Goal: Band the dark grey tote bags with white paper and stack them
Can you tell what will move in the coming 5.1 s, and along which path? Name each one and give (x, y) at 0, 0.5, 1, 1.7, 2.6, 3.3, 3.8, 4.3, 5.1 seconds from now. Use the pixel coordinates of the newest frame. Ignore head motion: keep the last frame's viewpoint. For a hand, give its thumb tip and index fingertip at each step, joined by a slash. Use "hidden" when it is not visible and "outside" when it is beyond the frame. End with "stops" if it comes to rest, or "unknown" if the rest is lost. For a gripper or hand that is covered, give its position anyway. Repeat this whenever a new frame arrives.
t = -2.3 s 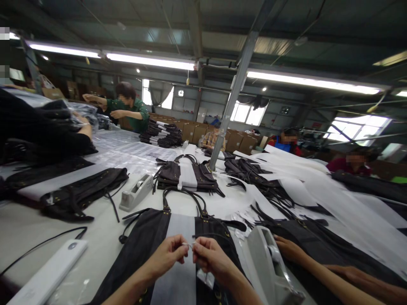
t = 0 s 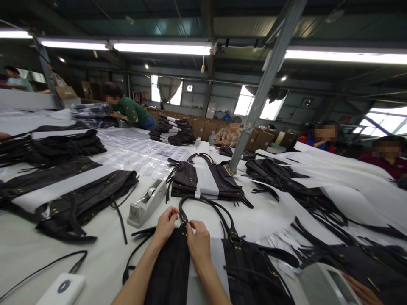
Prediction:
small white hang tag: hidden (186, 258) (183, 252) (179, 246) (188, 224) (183, 226) (168, 204) (198, 209) (185, 236)
left hand: (179, 215)/(180, 214) (183, 217)/(182, 212) (188, 224)/(187, 217) (183, 219)/(180, 224) (182, 218)/(181, 212) (182, 221)/(182, 212) (165, 201)/(153, 188) (190, 213)/(178, 192) (182, 228)/(172, 235)
right hand: (190, 223)/(186, 224) (186, 223)/(183, 224) (190, 222)/(188, 225) (191, 225)/(188, 229) (190, 223)/(187, 220) (192, 226)/(191, 219) (202, 223)/(203, 218) (197, 213)/(195, 220) (195, 273)/(190, 272)

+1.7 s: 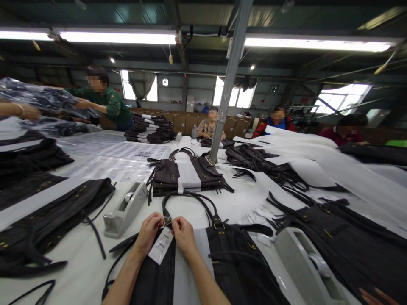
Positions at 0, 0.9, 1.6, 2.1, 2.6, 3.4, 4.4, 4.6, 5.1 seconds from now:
small white hang tag: (162, 245) (170, 221) (165, 224) (142, 207) (174, 205) (165, 234) hidden hidden (175, 243)
left hand: (163, 218)/(161, 223) (163, 217)/(162, 211) (163, 219)/(163, 210) (139, 203)/(123, 193) (166, 210)/(154, 191) (160, 227)/(152, 236) (176, 235)/(176, 241) (175, 235)/(177, 240) (170, 222)/(171, 224)
right hand: (173, 221)/(171, 226) (172, 220)/(169, 217) (175, 222)/(174, 216) (185, 217)/(185, 211) (173, 209)/(173, 216) (179, 267)/(174, 267) (176, 262)/(171, 265) (178, 262)/(173, 264) (185, 253)/(176, 245)

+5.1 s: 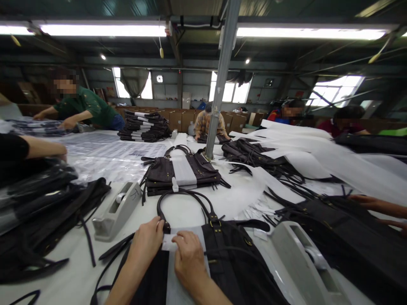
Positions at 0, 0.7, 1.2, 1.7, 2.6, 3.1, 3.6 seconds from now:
dark grey tote bag with white paper band: (189, 271) (188, 277) (188, 296) outside outside outside outside
small white hang tag: (169, 243) (176, 248) stops
left hand: (164, 222)/(165, 224) (174, 236)/(172, 224) unknown
right hand: (180, 254)/(170, 246) (242, 253)/(237, 235) (239, 252)/(232, 234) outside/(277, 304) outside outside outside

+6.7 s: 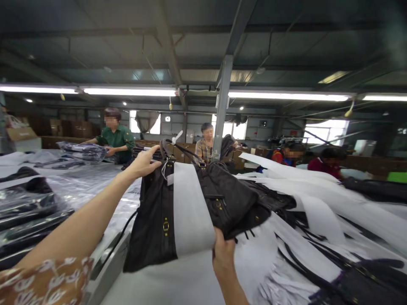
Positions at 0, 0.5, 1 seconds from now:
dark grey tote bag with white paper band: (192, 209) (180, 213) (181, 217)
left hand: (162, 166)/(163, 151) (161, 238)/(160, 224) (160, 234)/(159, 223)
right hand: (215, 227)/(214, 223) (194, 226)/(196, 224) (204, 227)/(202, 219)

